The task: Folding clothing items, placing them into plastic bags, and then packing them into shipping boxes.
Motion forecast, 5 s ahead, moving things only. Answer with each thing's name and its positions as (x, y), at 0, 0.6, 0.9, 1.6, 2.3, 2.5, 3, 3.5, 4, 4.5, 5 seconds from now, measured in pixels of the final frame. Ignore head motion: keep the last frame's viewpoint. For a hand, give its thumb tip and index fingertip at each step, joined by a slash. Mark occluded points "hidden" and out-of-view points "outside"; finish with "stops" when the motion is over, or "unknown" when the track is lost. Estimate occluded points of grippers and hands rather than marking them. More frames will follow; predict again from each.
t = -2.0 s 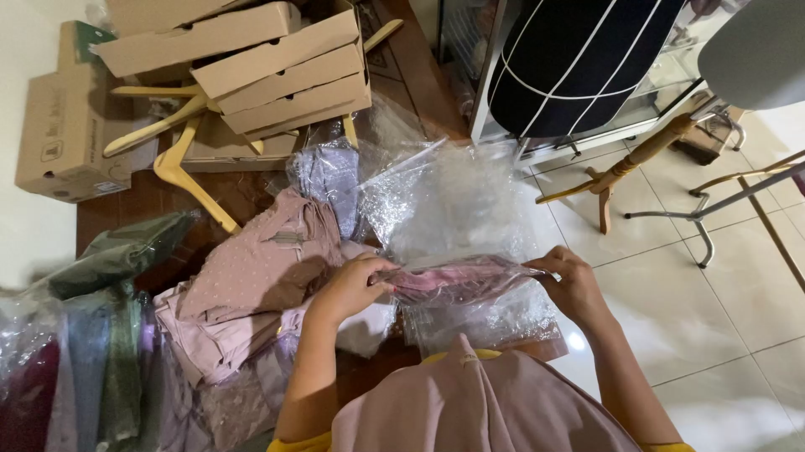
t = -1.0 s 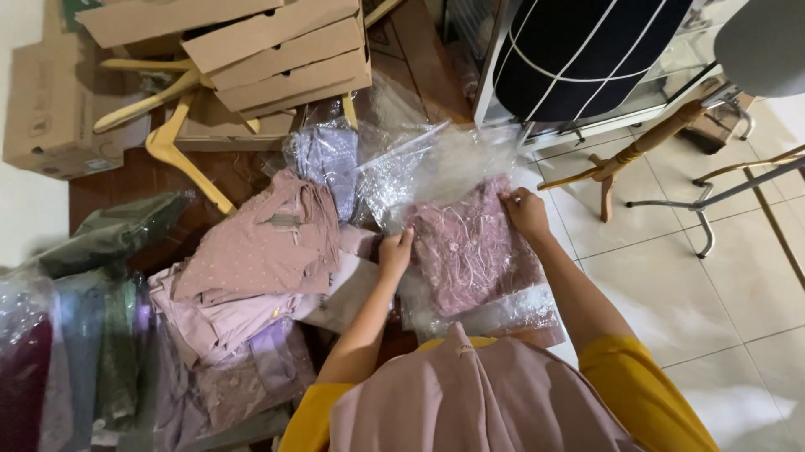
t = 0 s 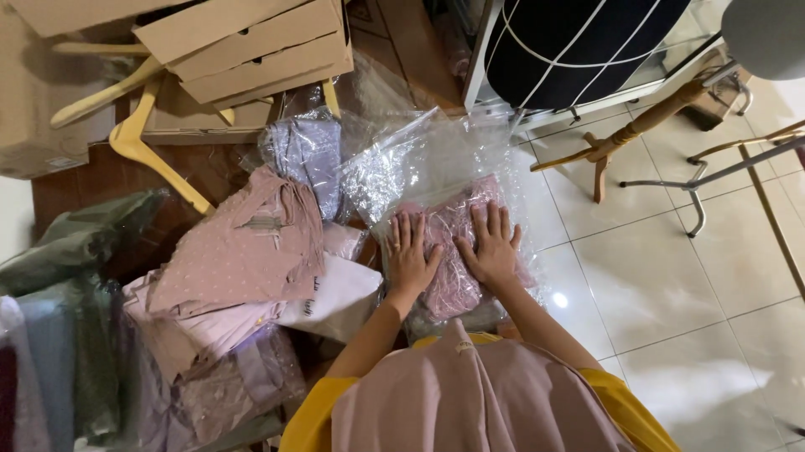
pink lace garment in clear bag: (453, 254) (450, 253) (450, 253) (450, 254) (447, 249) (449, 252) (449, 252) (445, 250) (462, 261) (451, 277) (435, 280)
left hand: (440, 245)/(421, 213) (440, 244)/(419, 213) (440, 244)/(419, 213) (440, 244)/(419, 214) (443, 245)/(414, 208) (442, 247)/(405, 206) (442, 247)/(407, 204) (386, 208)/(381, 200) (405, 226)/(406, 230) (392, 278)/(391, 246) (377, 270)/(367, 257)
right hand: (458, 239)/(475, 206) (456, 237)/(472, 206) (456, 238)/(471, 206) (455, 237)/(472, 206) (448, 230)/(467, 193) (446, 215)/(464, 182) (448, 213)/(466, 183) (457, 213)/(473, 182) (508, 232)/(531, 189) (501, 232)/(494, 213) (482, 240)/(478, 221)

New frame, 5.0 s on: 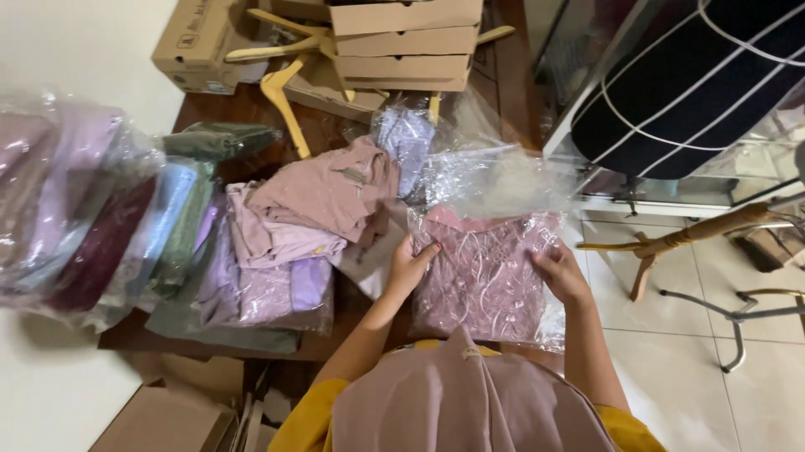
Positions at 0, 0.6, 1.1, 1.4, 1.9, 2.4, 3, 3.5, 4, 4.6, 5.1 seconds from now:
pink lace garment in clear bag: (483, 274) (412, 241) (429, 228) (456, 224) (373, 209) (277, 248) (280, 265) (279, 253) (288, 228) (277, 220) (268, 257)
dusty pink dotted garment: (324, 188) (324, 188) (328, 179) (344, 158) (370, 129) stops
light pink folded satin garment: (274, 239) (274, 239) (277, 215) (305, 169) (410, 195) stops
flat grey-green packaged garment: (220, 334) (220, 334) (220, 334) (220, 334) (220, 334) (220, 334) (245, 335) (281, 320) (295, 303) (321, 296) (306, 308)
left hand: (438, 245)/(432, 234) (313, 255)/(301, 238) (291, 206)/(260, 206) (329, 201)/(298, 168) (310, 224)/(284, 201) (265, 296)/(248, 284) (243, 349)/(228, 352) (314, 321)/(290, 312) (273, 316)/(264, 313) (230, 311)/(238, 306) (164, 346)/(127, 347)
right hand: (536, 254)/(536, 237) (448, 225)/(446, 211) (464, 213)/(465, 204) (488, 215)/(490, 199) (413, 186)/(414, 179) (303, 222)/(294, 224) (305, 247)/(344, 248) (300, 245)/(303, 244) (308, 224)/(304, 227) (305, 220)/(296, 222) (294, 240)/(306, 227)

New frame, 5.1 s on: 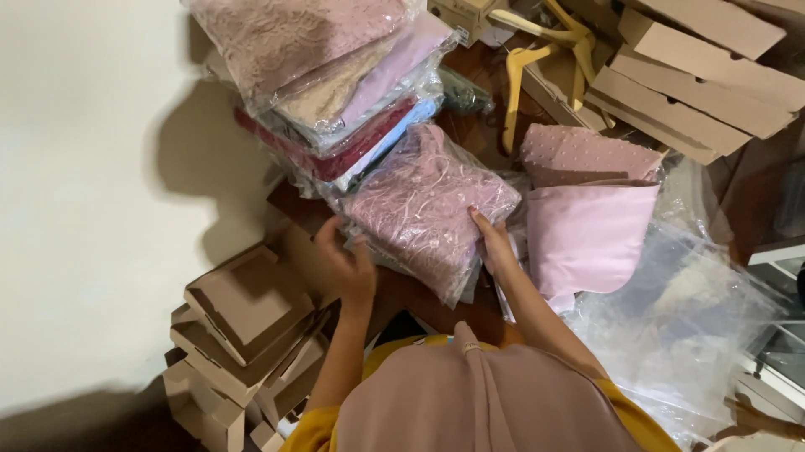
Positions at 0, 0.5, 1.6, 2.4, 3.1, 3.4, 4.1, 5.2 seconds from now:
light pink folded satin garment: (589, 236) (589, 236) (589, 236) (589, 236) (589, 236) (589, 236) (589, 236) (568, 253)
clear plastic bag: hidden hidden (650, 333) (680, 345) (741, 401) (750, 407) (698, 366) (667, 355)
left hand: (357, 236)/(336, 220) (454, 209)/(437, 171) (585, 313)/(602, 290) (668, 372)/(636, 327) (701, 350)/(749, 368) (695, 344)/(728, 366) (701, 305)/(748, 303) (561, 259)/(519, 232)
right hand: (475, 212)/(481, 205) (498, 254)/(496, 246) (610, 364)/(648, 358) (666, 375)/(664, 368) (753, 385)/(744, 373) (723, 386)/(718, 368) (741, 410)/(733, 394) (697, 414)/(692, 412)

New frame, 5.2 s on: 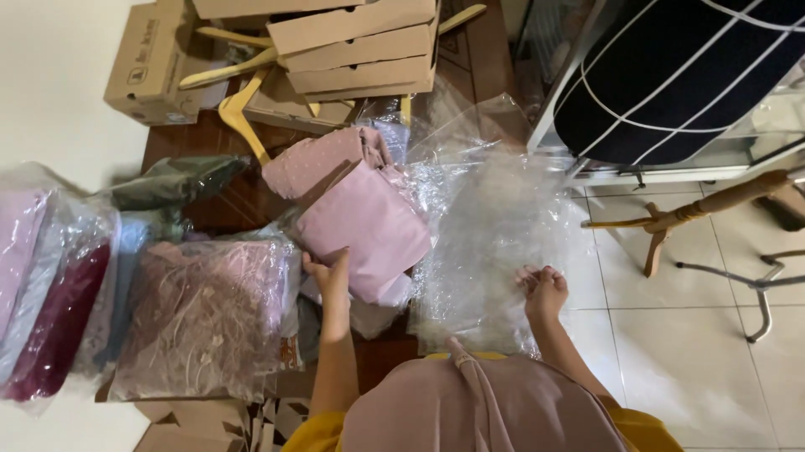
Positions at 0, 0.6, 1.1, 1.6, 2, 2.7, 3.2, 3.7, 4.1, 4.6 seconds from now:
light pink folded satin garment: (365, 230) (377, 227) (512, 262) (531, 282) (628, 290) (605, 299) (551, 294) (554, 269) (519, 259) (530, 286)
clear plastic bag: (491, 245) (491, 233) (472, 172) (472, 172) (512, 239) (499, 239) (496, 218) (502, 221) (509, 221) (523, 228)
left hand: (343, 250)/(304, 253) (367, 240)/(343, 220) (463, 238)/(464, 221) (511, 247)/(505, 232) (489, 282)/(479, 250) (471, 258)/(468, 255) (465, 240)/(480, 228) (481, 267)/(502, 230) (510, 248)/(519, 212) (500, 244)/(509, 195)
right hand: (546, 268)/(544, 268) (517, 269)/(497, 281) (547, 254)/(519, 248) (563, 298)/(556, 286) (663, 316)/(642, 289) (643, 320)/(624, 295) (599, 309)/(569, 293) (578, 277)/(569, 270) (528, 304)/(539, 273) (559, 322)/(558, 283)

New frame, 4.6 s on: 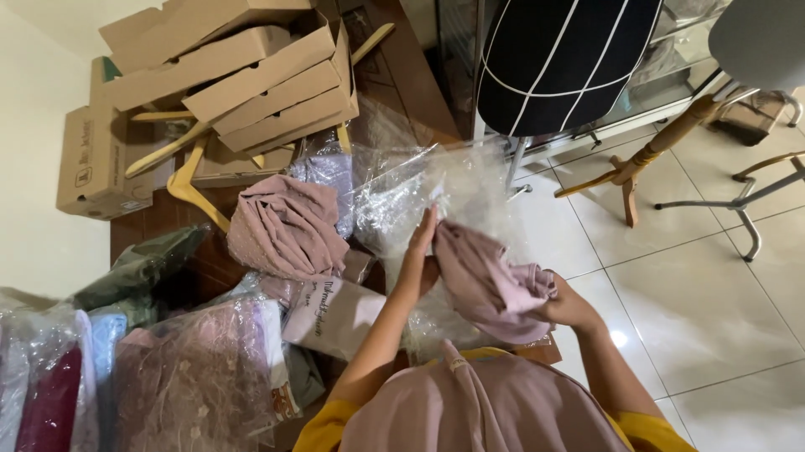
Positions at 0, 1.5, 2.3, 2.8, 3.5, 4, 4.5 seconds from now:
light pink folded satin garment: (491, 282) (483, 269) (501, 253) (498, 247) (460, 232) (436, 239) (434, 233)
clear plastic bag: (459, 232) (459, 241) (472, 238) (473, 240) (457, 237) (448, 239) (444, 240)
left hand: (446, 252)/(437, 205) (455, 247)/(459, 223) (488, 244)/(494, 223) (477, 279)/(486, 237) (502, 288)/(501, 239) (505, 284)/(529, 253) (519, 311)/(557, 280)
right hand: (518, 313)/(507, 275) (481, 283)/(485, 284) (501, 270)/(498, 262) (507, 263)/(503, 254) (484, 260)/(485, 254) (492, 274)/(524, 253) (449, 239)/(442, 231)

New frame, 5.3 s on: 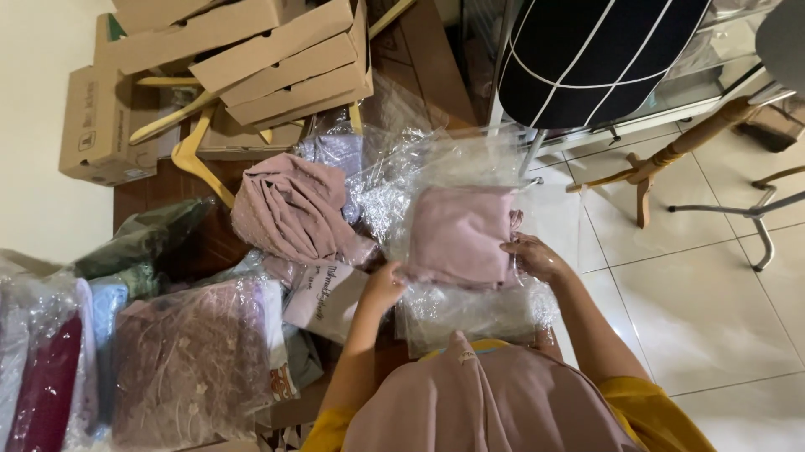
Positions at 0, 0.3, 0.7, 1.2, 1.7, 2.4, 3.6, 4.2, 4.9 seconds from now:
light pink folded satin garment: (462, 236) (459, 242) (445, 240) (449, 241) (467, 238) (443, 218) (420, 245) (449, 261) (451, 250)
clear plastic bag: (478, 236) (476, 240) (468, 240) (471, 245) (480, 244) (457, 206) (428, 216) (448, 239) (450, 234)
left hand: (406, 287)/(401, 263) (443, 268)/(422, 227) (454, 272)/(432, 231) (451, 267)/(430, 229) (462, 285)/(431, 250) (469, 242)/(443, 201) (342, 218)/(345, 214) (369, 215)/(384, 209) (381, 229)/(371, 209)
right hand: (503, 245)/(507, 249) (495, 255)/(506, 265) (478, 250)/(490, 252) (557, 273)/(543, 265) (590, 244)/(609, 239) (468, 232)/(464, 231) (502, 260)/(479, 172) (506, 207)/(503, 202) (524, 228)/(531, 219)

